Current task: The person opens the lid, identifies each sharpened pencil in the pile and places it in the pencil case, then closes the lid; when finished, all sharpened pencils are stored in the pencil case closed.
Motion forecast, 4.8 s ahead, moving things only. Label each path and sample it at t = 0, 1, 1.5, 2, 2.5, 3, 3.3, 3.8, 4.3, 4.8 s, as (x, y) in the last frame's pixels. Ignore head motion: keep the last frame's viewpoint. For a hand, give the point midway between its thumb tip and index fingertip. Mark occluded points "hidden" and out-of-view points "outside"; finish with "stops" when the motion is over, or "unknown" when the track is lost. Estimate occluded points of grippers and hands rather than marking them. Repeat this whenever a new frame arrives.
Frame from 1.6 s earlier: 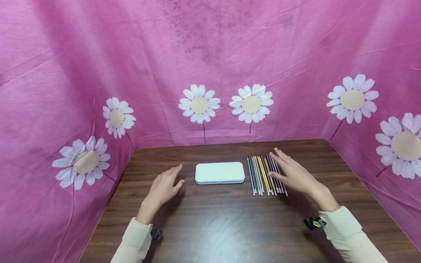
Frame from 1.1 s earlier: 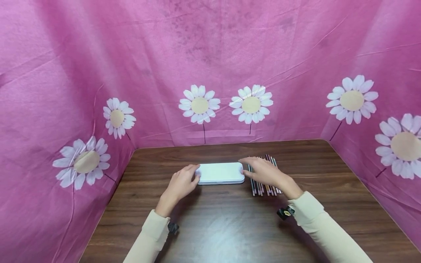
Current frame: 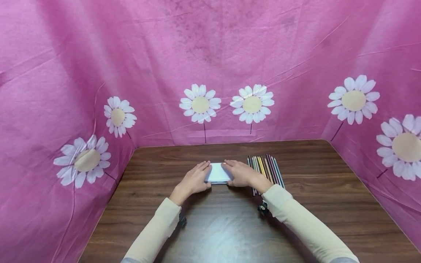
left hand: (215, 176) (215, 177) (215, 177) (214, 176) (203, 171) (205, 177) stops
right hand: (228, 175) (229, 177) (229, 176) (229, 174) (230, 167) (239, 146) (242, 145) (244, 150) (249, 143) (278, 154)

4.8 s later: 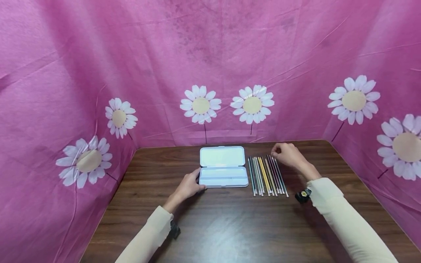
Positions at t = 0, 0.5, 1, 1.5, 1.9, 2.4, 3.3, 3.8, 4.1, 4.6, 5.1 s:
light blue pencil: (281, 177) (280, 178) (283, 179) (285, 180) (283, 176) (269, 168) (238, 161) (225, 166) (225, 170) (225, 175) (224, 176)
right hand: (278, 155) (287, 176) (288, 176) (292, 179) (288, 175) (274, 168) (243, 162) (232, 165) (230, 169) (228, 174) (229, 176)

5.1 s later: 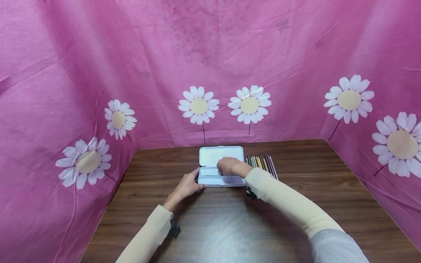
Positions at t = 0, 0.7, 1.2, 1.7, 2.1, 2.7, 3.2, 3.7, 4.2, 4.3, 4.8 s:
pale green pencil: (276, 175) (276, 175) (276, 175) (276, 175) (276, 175) (282, 174) (282, 173) (282, 172) (275, 162) (273, 161) (257, 156)
right hand: (228, 175) (236, 166) (260, 158) (279, 162) (283, 170) (286, 174) (287, 174) (286, 171) (279, 163) (277, 162) (261, 157)

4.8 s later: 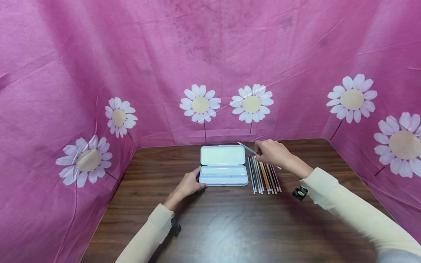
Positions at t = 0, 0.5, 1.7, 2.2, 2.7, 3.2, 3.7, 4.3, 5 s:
pale green pencil: (259, 156) (245, 153) (225, 165) (224, 171) stops
right hand: (263, 156) (249, 155) (231, 166) (230, 170) (228, 173) (227, 173) (235, 165) (265, 163) (276, 173)

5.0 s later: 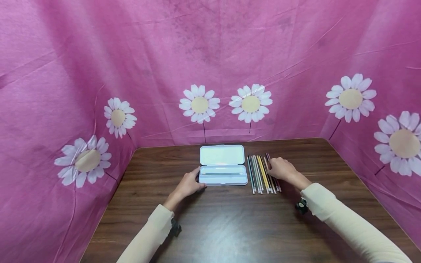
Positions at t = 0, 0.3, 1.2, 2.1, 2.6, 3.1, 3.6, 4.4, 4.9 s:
pale yellow pencil: (265, 174) (270, 175) (267, 167) (250, 159) (233, 159) (225, 162) (223, 166) (222, 172) (222, 172)
right hand: (276, 173) (277, 174) (272, 168) (253, 160) (239, 160) (229, 163) (228, 167) stops

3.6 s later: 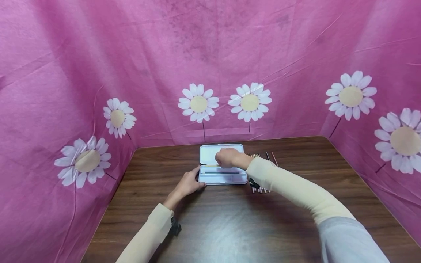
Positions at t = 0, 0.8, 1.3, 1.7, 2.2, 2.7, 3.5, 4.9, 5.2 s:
right hand: (227, 166) (226, 169) (227, 168) (234, 164) (250, 160) (264, 162) (271, 169) (272, 171) (270, 166)

